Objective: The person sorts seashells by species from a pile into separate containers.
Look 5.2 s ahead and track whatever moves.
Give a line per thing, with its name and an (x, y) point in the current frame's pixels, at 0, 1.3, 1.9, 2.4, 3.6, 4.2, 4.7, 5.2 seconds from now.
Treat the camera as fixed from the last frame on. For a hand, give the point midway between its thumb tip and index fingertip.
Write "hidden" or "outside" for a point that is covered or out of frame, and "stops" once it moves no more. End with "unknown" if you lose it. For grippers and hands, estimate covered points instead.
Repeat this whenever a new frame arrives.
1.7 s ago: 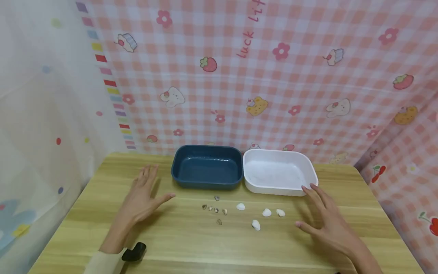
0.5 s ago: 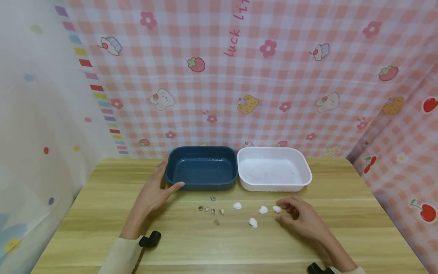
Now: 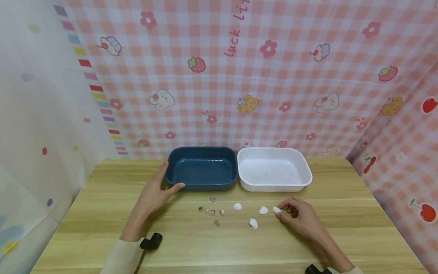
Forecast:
white clam shell: (277, 210) (276, 214) (276, 215) (271, 210) (244, 188) (234, 176) (227, 169) (222, 166)
right hand: (274, 208) (273, 211) (273, 213) (268, 209) (243, 189) (233, 176) (226, 170) (222, 167)

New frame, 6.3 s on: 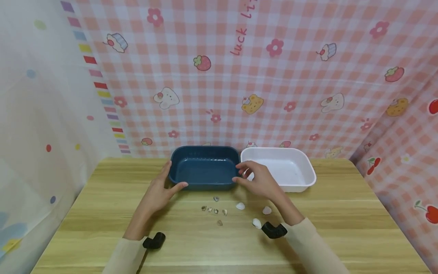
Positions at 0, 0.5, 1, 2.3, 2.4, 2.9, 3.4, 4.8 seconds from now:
white clam shell: (267, 210) (267, 210) hidden (267, 213) (266, 213) (266, 213) (262, 205) (239, 174)
right hand: (233, 172) (242, 184) (251, 196) (263, 210) (262, 211) (262, 210) (259, 203) (237, 173)

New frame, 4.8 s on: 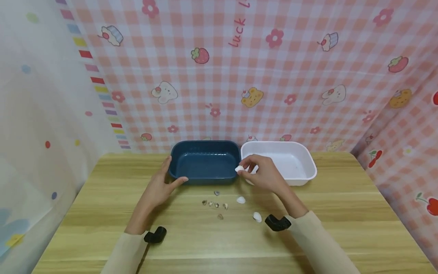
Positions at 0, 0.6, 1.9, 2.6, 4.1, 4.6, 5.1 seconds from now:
white clam shell: (240, 169) (230, 161) (225, 173) stops
white clam shell: (257, 217) (257, 217) (257, 217) (257, 217) (257, 217) (257, 216) (255, 206)
right hand: (237, 168) (228, 161) (230, 163) (240, 181) (254, 214) (254, 214) (251, 205)

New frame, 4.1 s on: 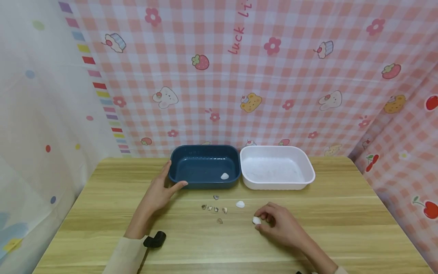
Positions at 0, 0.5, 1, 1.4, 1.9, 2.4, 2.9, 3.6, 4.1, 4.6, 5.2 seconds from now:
white clam shell: (257, 221) (256, 220) (254, 210) (249, 200) (239, 188) (227, 178) (217, 171) (215, 167) (216, 176) stops
right hand: (253, 218) (253, 218) (251, 209) (246, 199) (237, 188) (225, 178) (215, 171) (213, 164) (216, 165) (221, 171) (229, 185)

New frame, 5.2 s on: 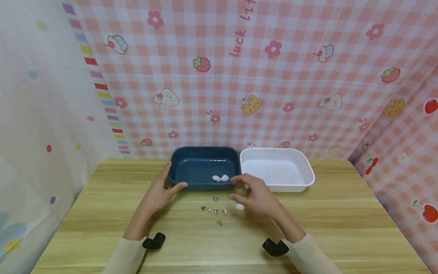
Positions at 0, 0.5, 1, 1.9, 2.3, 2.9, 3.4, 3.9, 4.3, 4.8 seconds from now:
white clam shell: (240, 206) (240, 206) (240, 206) (240, 207) (240, 206) (236, 196) (231, 181) (226, 169) (222, 165) (221, 161)
right hand: (229, 187) (234, 198) (237, 205) (238, 205) (238, 204) (234, 195) (229, 182) (224, 170) (221, 165) (220, 161)

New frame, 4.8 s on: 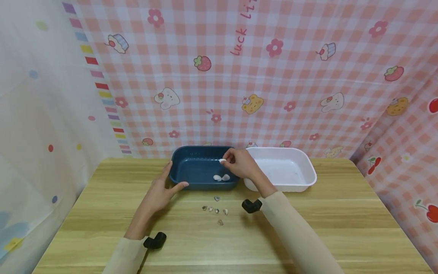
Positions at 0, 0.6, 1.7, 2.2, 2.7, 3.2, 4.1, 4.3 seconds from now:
white clam shell: (222, 161) (217, 172) stops
right hand: (221, 161) (221, 160) (225, 183) (225, 198) (224, 208) stops

